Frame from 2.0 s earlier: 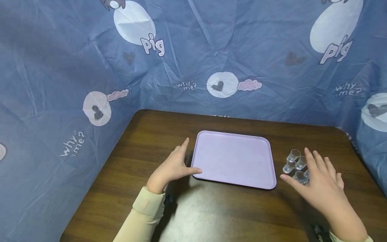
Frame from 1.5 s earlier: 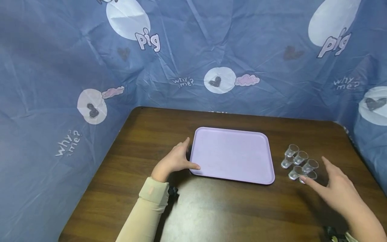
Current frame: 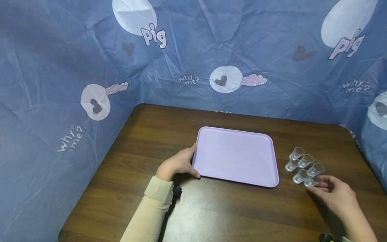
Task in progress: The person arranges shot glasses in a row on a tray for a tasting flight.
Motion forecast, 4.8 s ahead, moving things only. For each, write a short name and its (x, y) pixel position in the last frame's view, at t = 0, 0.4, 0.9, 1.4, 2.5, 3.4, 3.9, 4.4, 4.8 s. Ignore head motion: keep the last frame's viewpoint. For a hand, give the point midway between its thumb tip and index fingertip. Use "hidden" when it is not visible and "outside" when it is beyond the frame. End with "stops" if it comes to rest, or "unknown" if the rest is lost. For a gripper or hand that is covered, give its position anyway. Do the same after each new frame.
clear shot glass: (312, 182) (311, 181) (314, 183) (324, 174) (270, 151) (232, 149) (219, 147) (207, 149) (206, 150)
right hand: (305, 179) (304, 178) (308, 179) (316, 173) (262, 152) (227, 149) (215, 148) (205, 148) (203, 150)

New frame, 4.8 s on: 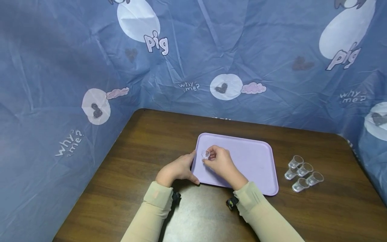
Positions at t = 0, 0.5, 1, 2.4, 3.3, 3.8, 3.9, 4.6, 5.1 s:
right hand: (203, 156) (202, 156) (209, 154) (247, 148) (273, 154) (287, 158) (290, 159) (306, 167) (315, 172)

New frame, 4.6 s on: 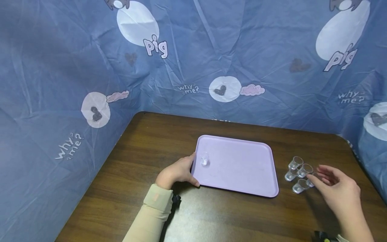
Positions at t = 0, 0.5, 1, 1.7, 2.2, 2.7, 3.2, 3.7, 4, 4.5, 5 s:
clear shot glass: (315, 180) (315, 180) (315, 180) (315, 180) (315, 180) (320, 178) (324, 172) (313, 166) (304, 164) (283, 160) (265, 158)
right hand: (306, 168) (315, 173) (312, 176) (308, 177) (305, 177) (312, 176) (313, 171) (303, 165) (294, 164) (275, 159) (257, 159)

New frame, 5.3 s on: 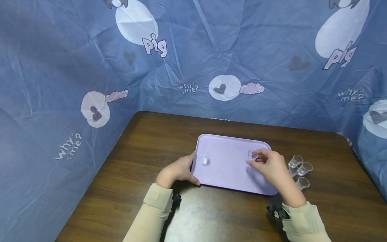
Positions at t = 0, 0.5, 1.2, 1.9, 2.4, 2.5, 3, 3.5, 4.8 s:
clear shot glass: (252, 157) (235, 157) (222, 158) (218, 158) stops
right hand: (245, 157) (230, 158) (218, 159) (214, 159) (213, 159) (213, 159) (214, 158) (219, 156) (246, 150)

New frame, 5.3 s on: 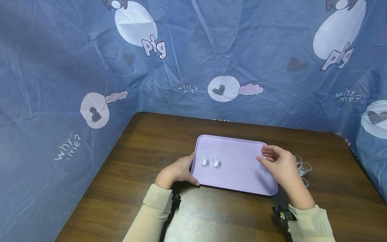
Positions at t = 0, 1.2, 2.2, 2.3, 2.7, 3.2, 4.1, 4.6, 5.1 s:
right hand: (254, 151) (277, 157) (295, 165) (296, 165) (298, 171) (296, 177) (292, 182) stops

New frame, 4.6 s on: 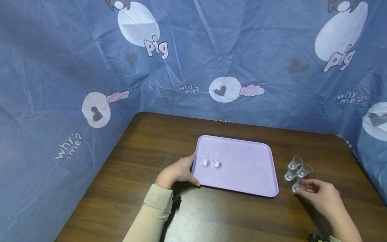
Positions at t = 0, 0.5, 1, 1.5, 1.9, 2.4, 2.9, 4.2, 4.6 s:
clear shot glass: (299, 186) (299, 184) (294, 179) (281, 174) (272, 168) (260, 164) (247, 163) (230, 162) (229, 163)
right hand: (291, 184) (291, 183) (286, 178) (274, 172) (265, 167) (253, 163) (242, 162) (226, 162) (225, 162)

